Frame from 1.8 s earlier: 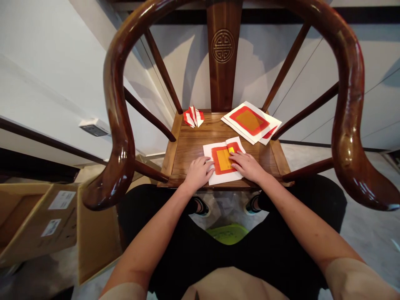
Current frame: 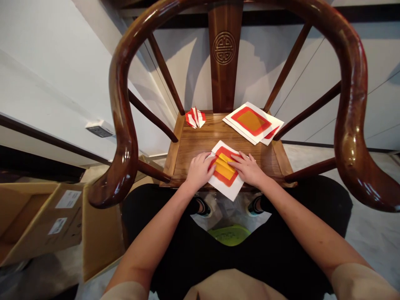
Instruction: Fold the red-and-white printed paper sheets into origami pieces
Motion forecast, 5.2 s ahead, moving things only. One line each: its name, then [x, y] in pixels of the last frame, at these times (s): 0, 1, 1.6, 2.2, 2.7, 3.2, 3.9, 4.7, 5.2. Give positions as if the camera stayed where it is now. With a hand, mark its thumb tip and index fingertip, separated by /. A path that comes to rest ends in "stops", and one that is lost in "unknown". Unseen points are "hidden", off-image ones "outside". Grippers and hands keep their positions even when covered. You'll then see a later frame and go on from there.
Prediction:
red and gold printed paper sheet: [225, 169] [227, 166] [223, 163] [223, 164] [223, 161] [223, 159] stops
left hand: [214, 166]/[216, 158] [223, 183]/[222, 169] [219, 177]/[217, 166] [218, 176]/[216, 167] [217, 169]/[216, 166] [216, 165]/[216, 162] [219, 168]/[222, 165] [223, 176]/[221, 165] [223, 176]/[221, 165]

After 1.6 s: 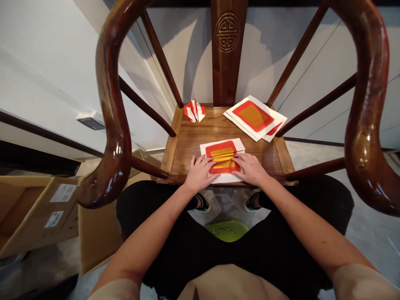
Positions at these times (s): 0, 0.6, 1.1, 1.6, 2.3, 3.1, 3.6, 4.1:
left hand: [219, 175]/[217, 163] [218, 173]/[216, 164] [217, 166]/[216, 163] [215, 162]/[216, 158] [219, 165]/[222, 161] [223, 173]/[221, 162] stops
right hand: [233, 172]/[232, 159] [234, 171]/[233, 157] [234, 163]/[234, 157] [233, 160]/[233, 155] [234, 160]/[233, 155] [234, 160]/[233, 154] [230, 164]/[227, 155] [219, 171]/[220, 159]

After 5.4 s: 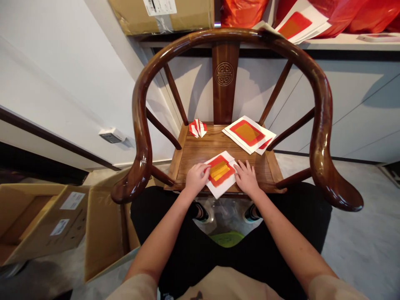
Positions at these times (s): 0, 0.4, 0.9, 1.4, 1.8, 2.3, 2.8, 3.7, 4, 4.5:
left hand: [209, 169]/[212, 167] [222, 177]/[225, 170] [222, 177]/[223, 174] [221, 181]/[223, 175] [221, 178]/[221, 177] [222, 193]/[223, 191] [198, 170]/[202, 171] [226, 194]/[227, 184] [226, 194]/[226, 184] [221, 184]/[222, 177]
right hand: [237, 173]/[234, 165] [237, 170]/[232, 164] [226, 178]/[225, 174] [227, 182]/[226, 181] [225, 183]/[224, 182] [227, 197]/[223, 191] [234, 172]/[235, 174] [232, 186]/[229, 180] [231, 194]/[227, 183] [228, 194]/[226, 183]

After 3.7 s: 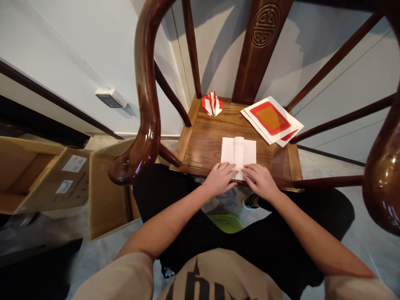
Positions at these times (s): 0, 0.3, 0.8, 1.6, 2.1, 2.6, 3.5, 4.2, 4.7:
left hand: [236, 183]/[238, 173] [236, 183]/[237, 172] [233, 172]/[234, 165] [237, 154]/[238, 142] [252, 181]/[254, 175] [221, 161]/[215, 153] [226, 155]/[218, 160] [217, 153]/[217, 147] [228, 169]/[228, 164]
right hand: [245, 176]/[241, 169] [241, 184]/[239, 172] [238, 184]/[238, 172] [248, 170]/[247, 160] [262, 161]/[262, 154] [257, 164]/[257, 157] [270, 159]/[265, 156] [256, 168]/[250, 168] [258, 169]/[252, 170]

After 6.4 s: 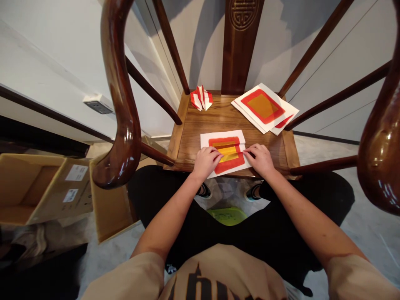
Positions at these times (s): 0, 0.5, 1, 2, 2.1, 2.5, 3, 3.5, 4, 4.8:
left hand: [222, 156]/[221, 156] [222, 155]/[221, 156] [221, 163]/[222, 157] [226, 168]/[224, 161] [225, 168]/[224, 160] [221, 171]/[220, 159] [218, 167]/[216, 161] [216, 161]/[215, 157] [216, 159]/[215, 154] [216, 157]/[216, 152]
right hand: [245, 152]/[243, 152] [243, 155]/[240, 149] [239, 170]/[237, 158] [238, 167]/[239, 158] [238, 167]/[239, 158] [239, 166]/[239, 159] [238, 165]/[239, 159] [238, 161]/[240, 157] [239, 158]/[239, 155] [240, 157]/[239, 153]

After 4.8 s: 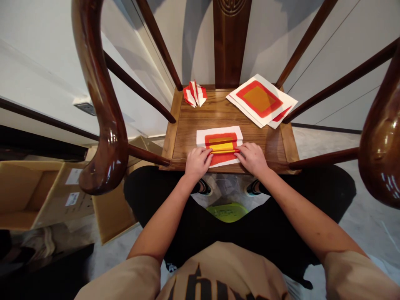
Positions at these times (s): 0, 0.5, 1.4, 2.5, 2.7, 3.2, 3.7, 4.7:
left hand: [212, 155]/[212, 150] [212, 155]/[211, 148] [211, 159]/[211, 150] [209, 157]/[211, 148] [209, 157]/[211, 148] [208, 158]/[209, 149] [208, 163]/[207, 151] [200, 152]/[198, 153]

